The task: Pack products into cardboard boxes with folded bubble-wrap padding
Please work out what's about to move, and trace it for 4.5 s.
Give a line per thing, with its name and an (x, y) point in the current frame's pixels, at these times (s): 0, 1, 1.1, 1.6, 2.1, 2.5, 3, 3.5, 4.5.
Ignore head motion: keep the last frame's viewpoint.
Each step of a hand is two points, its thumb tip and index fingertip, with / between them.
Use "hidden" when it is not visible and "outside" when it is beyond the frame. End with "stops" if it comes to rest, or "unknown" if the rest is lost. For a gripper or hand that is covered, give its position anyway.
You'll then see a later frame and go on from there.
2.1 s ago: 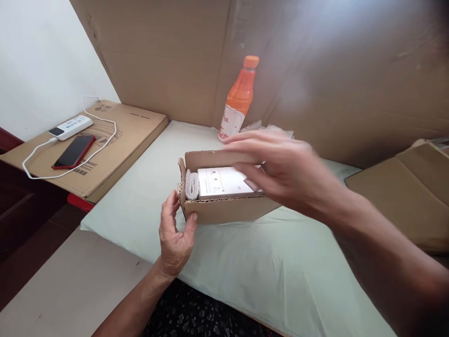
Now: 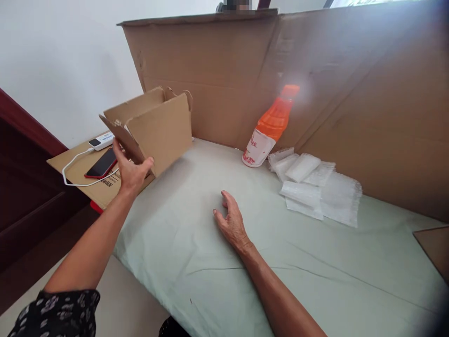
cardboard box with white product carton: (151, 129) (178, 126) stops
cardboard box with purple-edged tissue packs: (436, 249) (436, 249) (436, 249) outside outside (319, 270) (249, 232) (240, 232) (291, 229)
wide bubble wrap sheet: (342, 198) (342, 198) (342, 198) (342, 198) (342, 198) (342, 198) (348, 201) (371, 201) outside
left hand: (153, 159)/(121, 137) (215, 240)/(210, 211) (222, 257)/(223, 235) (225, 263)/(221, 240) outside/(304, 320) (266, 279)/(245, 252) (228, 246)/(216, 228) (221, 248)/(212, 232) (242, 238)/(230, 218)
right hand: (216, 211)/(219, 192) (217, 219)/(216, 207) (266, 236)/(263, 221) outside unknown

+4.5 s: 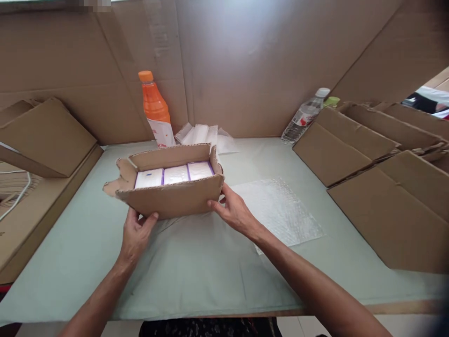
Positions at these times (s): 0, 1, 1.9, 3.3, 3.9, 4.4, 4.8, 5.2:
cardboard box with purple-edged tissue packs: (170, 183) (193, 168) stops
wide bubble wrap sheet: (281, 213) (255, 231) (245, 249) (212, 235) (213, 237) (216, 192) (191, 144) (193, 154)
left hand: (156, 209)/(148, 199) (197, 260)/(202, 232) (211, 241)/(209, 223) (189, 245)/(195, 235) (183, 242)/(181, 239) (166, 203)/(165, 196) (154, 153)/(153, 150) (165, 165)/(162, 161)
right hand: (208, 200)/(208, 183) (267, 262)/(254, 256) (274, 251)/(280, 230) (228, 236)/(223, 220) (237, 232)/(238, 229) (249, 193)/(251, 176) (218, 137)/(212, 135) (222, 152)/(221, 155)

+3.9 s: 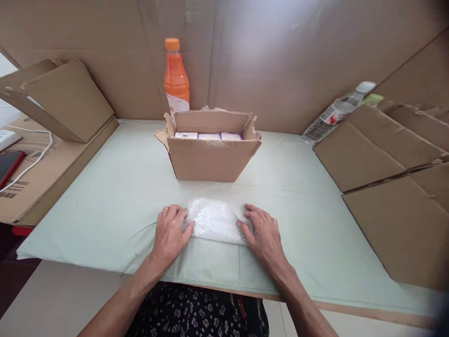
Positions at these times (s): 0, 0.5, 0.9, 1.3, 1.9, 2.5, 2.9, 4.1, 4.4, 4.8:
cardboard box with purple-edged tissue packs: (210, 146) (210, 146) (210, 146) (210, 146) (210, 146) (243, 178) (226, 181) outside (52, 147) (52, 147)
wide bubble wrap sheet: (216, 221) (229, 175) (210, 124) (210, 136) (230, 183) (230, 183) (230, 183) hidden hidden hidden
left hand: (188, 219)/(187, 216) (181, 176)/(180, 169) (173, 128)/(172, 124) (181, 142)/(179, 137) (161, 128)/(163, 122) (204, 208)/(187, 165) (184, 227)/(154, 172) (56, 189)/outside (127, 201)/(116, 182) (189, 207)/(186, 194)
right hand: (243, 219)/(243, 217) (268, 177)/(272, 162) (240, 120)/(234, 117) (241, 137)/(239, 140) (275, 126)/(269, 132) (266, 197)/(270, 193) (239, 202)/(241, 193) (148, 190)/(143, 188) (139, 201)/(137, 199) (255, 211)/(248, 206)

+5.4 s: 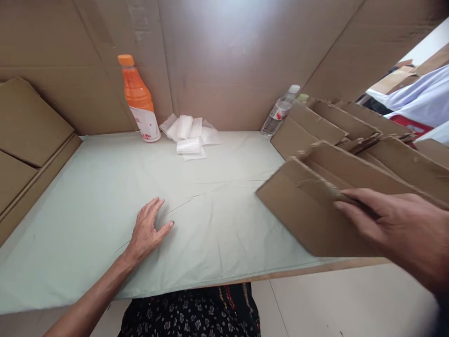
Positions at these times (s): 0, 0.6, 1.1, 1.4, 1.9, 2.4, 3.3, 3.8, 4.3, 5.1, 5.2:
cardboard box with red snack packets: (333, 204) (203, 197) (170, 205) (143, 186) (146, 144) (148, 144) (144, 145) (143, 144) (137, 142) stops
long curled bubble wrap strip: hidden (146, 135) (146, 135) (146, 135) (146, 135) (146, 135) (211, 141) (218, 148) stops
small folded bubble wrap strip: (190, 148) (190, 148) (190, 148) (190, 148) (190, 148) (190, 148) (190, 148) (193, 146) (210, 193) (192, 231) (192, 222)
left hand: (170, 221)/(164, 202) (162, 235)/(158, 215) unknown
right hand: (333, 201)/(326, 200) (230, 237)/(234, 227) (206, 237)/(205, 231) (185, 226)/(183, 200) (174, 176)/(174, 158) (147, 121)/(149, 123) (217, 138)/(218, 137) (198, 144)/(198, 145) (213, 187)/(218, 198) (216, 176)/(215, 165) (217, 190)/(213, 181)

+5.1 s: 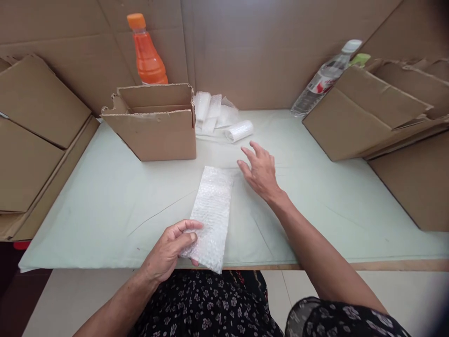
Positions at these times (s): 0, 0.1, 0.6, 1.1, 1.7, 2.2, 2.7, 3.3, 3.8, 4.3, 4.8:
cardboard box with red snack packets: (154, 124) (154, 124) (154, 124) (154, 124) (154, 124) (159, 121) (157, 118) (194, 115) (101, 134) (88, 113) (99, 118)
small folded bubble wrap strip: (212, 217) (212, 209) (212, 193) (211, 204) (208, 218) (148, 71) (157, 112) (157, 112) (157, 112) (157, 112) hidden
left hand: (201, 234)/(202, 228) (197, 217)/(203, 213) (200, 214)/(197, 191) (200, 212)/(201, 196) (203, 220)/(197, 198) (135, 129)/(145, 125) (123, 139)/(97, 112) (161, 157)/(151, 134) (121, 180)/(97, 163) (119, 155)/(113, 148) (123, 160)/(121, 155)
right hand: (238, 161)/(237, 149) (240, 177)/(235, 167) (217, 215)/(212, 210) (218, 224)/(212, 216) (210, 223)/(205, 207) (163, 69)/(171, 79) (173, 84)/(175, 88) (217, 136)/(222, 131) (139, 143)/(140, 121) (118, 146)/(121, 126) (131, 161)/(131, 151)

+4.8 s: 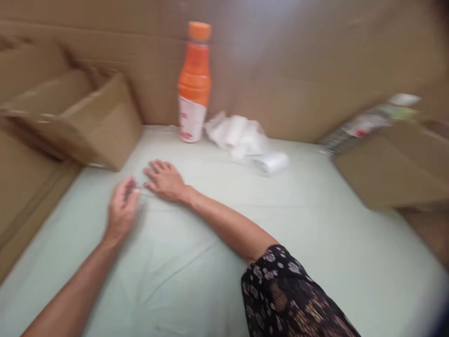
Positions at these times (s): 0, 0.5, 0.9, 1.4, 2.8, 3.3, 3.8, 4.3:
long curled bubble wrap strip: (272, 163) (272, 163) (272, 163) (272, 163) (321, 193) (292, 258) (269, 236) (299, 241)
cardboard box with white product carton: (393, 167) (393, 167) outside (446, 296) (230, 169) (258, 187) stops
left hand: (139, 189)/(134, 178) (163, 198)/(154, 182) (242, 235)/(236, 214) (267, 272)/(262, 232) (206, 203)/(182, 181) (293, 264)/(277, 258) (256, 247)/(248, 246) (319, 279)/(315, 283)
right hand: (144, 186)/(144, 172) (343, 205)/(342, 190) outside outside (343, 192)/(326, 192) (327, 239)/(303, 224) (307, 245)/(301, 224) (310, 239)/(310, 230)

